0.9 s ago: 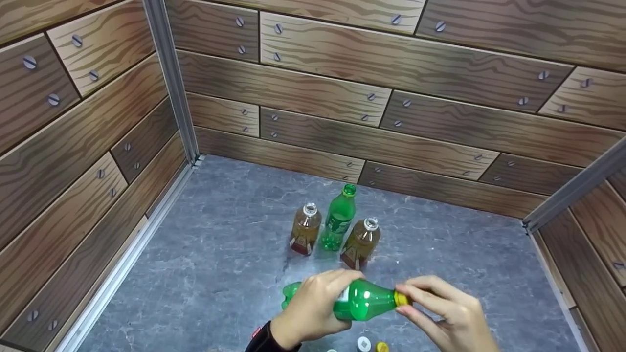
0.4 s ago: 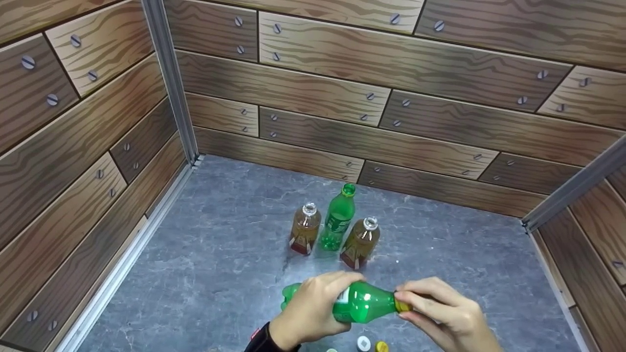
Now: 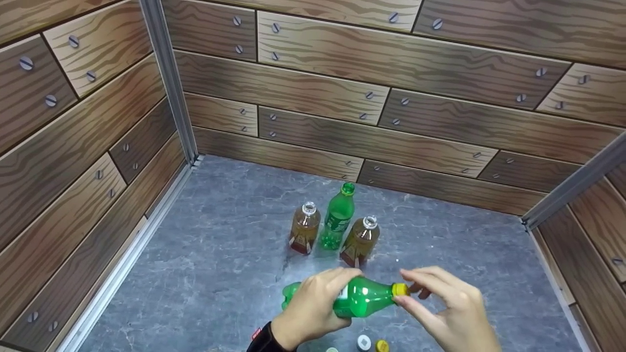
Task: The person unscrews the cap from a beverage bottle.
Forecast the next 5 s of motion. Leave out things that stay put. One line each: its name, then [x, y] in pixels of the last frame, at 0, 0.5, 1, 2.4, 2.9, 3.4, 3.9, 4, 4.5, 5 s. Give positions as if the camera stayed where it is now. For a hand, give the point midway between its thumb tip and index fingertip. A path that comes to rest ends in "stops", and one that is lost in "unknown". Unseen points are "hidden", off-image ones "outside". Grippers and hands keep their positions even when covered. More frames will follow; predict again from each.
right hand: [403, 289] [401, 295] [403, 305] [402, 293] [400, 291] [399, 297] [400, 292] [400, 292] [400, 299] [399, 300]

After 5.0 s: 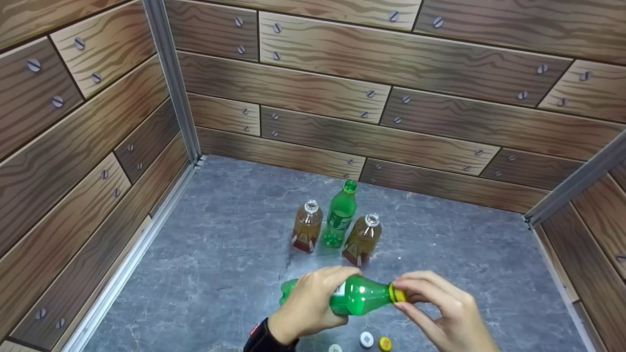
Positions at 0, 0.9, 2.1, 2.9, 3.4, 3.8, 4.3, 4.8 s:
green plastic soda bottle: [340, 294] [340, 295] [342, 296] [342, 295] [343, 295] [334, 289] [289, 248] hidden
yellow bottle cap: [399, 293] [400, 293] [403, 295] [405, 294] [405, 294] [406, 293] [360, 320] hidden
left hand: [363, 295] [363, 296] [365, 297] [366, 297] [366, 297] [358, 289] [315, 239] unknown
right hand: [401, 296] [399, 294] [400, 293] [401, 290] [401, 294] [402, 293] [359, 321] unknown

